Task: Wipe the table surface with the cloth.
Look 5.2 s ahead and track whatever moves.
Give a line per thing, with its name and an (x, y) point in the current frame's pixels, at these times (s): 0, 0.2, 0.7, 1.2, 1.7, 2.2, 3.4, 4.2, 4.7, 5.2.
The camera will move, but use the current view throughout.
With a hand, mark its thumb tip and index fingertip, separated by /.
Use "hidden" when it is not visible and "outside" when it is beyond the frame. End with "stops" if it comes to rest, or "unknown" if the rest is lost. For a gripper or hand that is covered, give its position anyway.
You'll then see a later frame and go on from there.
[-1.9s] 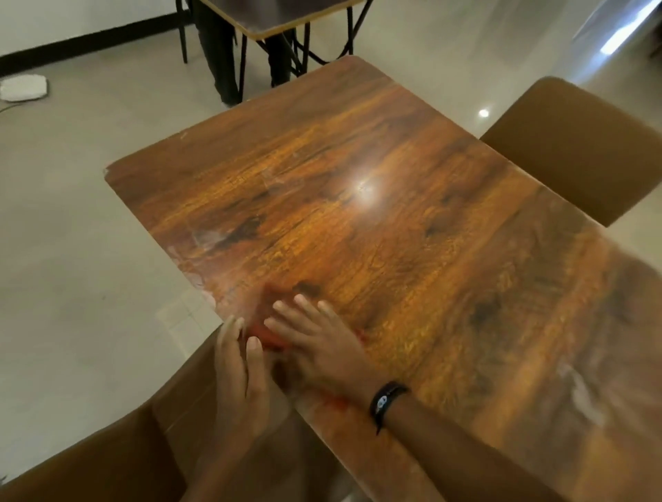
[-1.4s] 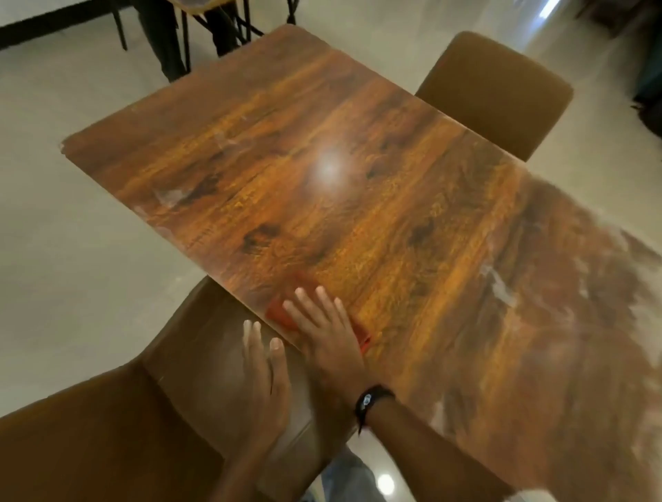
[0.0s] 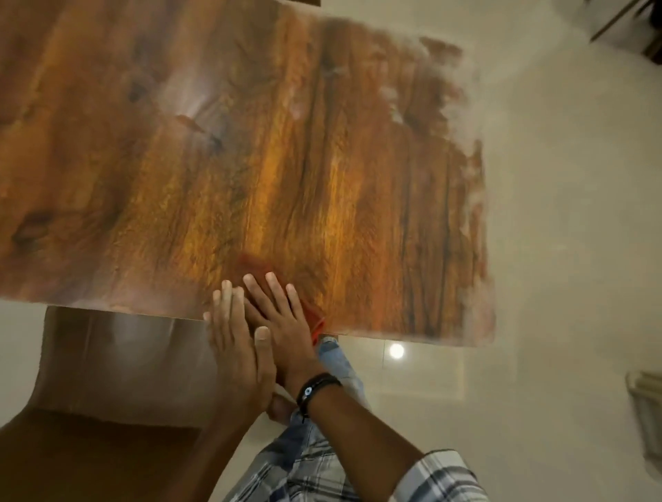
red cloth: (281, 300) (364, 300) (458, 313) (472, 159) (463, 55) (466, 105) (357, 34) (433, 134) (341, 101) (341, 36)
left hand: (259, 322)/(239, 288) (283, 310)/(269, 276) (347, 282)/(330, 255) (333, 121)/(314, 109) (333, 113)/(319, 100) (332, 112)/(319, 99) (326, 110)/(306, 95) (329, 112)/(313, 96) (232, 80)/(227, 69) (187, 62)/(168, 52)
right hand: (242, 323)/(241, 289) (351, 310)/(350, 277) (439, 311)/(445, 284) (460, 157)/(464, 136) (449, 52)/(452, 36) (451, 98)/(458, 79) (340, 29)/(341, 11) (416, 133)/(420, 109) (320, 98)/(319, 75) (320, 23)/(327, 8)

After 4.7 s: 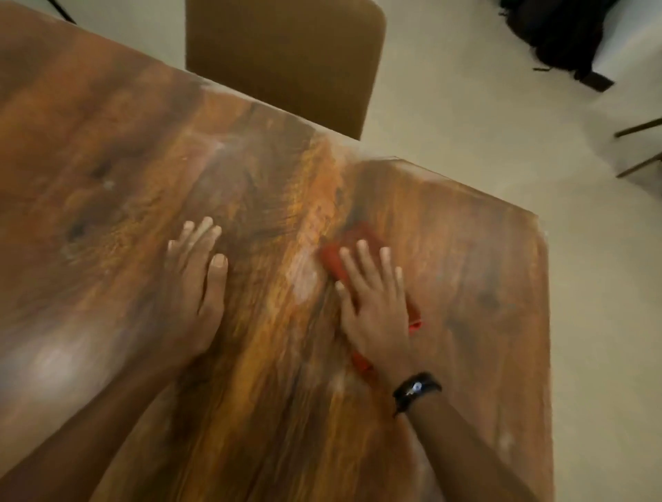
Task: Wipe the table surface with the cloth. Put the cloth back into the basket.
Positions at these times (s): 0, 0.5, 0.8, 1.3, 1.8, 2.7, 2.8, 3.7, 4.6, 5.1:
red cloth: (367, 292) (382, 187) (226, 121) (415, 188) (205, 270) (291, 468) (426, 422) outside outside hidden
left hand: (216, 257)/(217, 227) (161, 207)/(145, 178) (160, 209)/(146, 181) (160, 211)/(151, 186) (92, 197)/(101, 176) outside/(178, 434) outside/(207, 466) outside outside unknown
right hand: (339, 283)/(344, 248) (360, 169)/(371, 150) (194, 109)/(197, 87) (407, 168)/(407, 152) (175, 273)/(171, 234) (280, 483)/(268, 434) (409, 417)/(407, 373) outside outside outside

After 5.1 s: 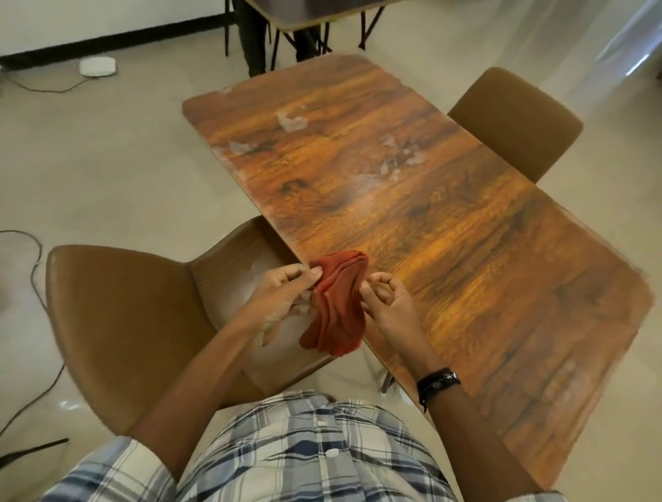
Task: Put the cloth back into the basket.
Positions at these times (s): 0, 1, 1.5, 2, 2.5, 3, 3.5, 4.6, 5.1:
red cloth: (336, 301) (267, 312) (196, 380) outside outside outside outside outside outside
left hand: (325, 271)/(326, 282) (248, 292)/(252, 308) (98, 430)/(105, 431) outside outside outside outside outside outside
right hand: (359, 284)/(362, 281) (316, 293)/(305, 290) (247, 318)/(239, 317) outside outside outside outside outside outside

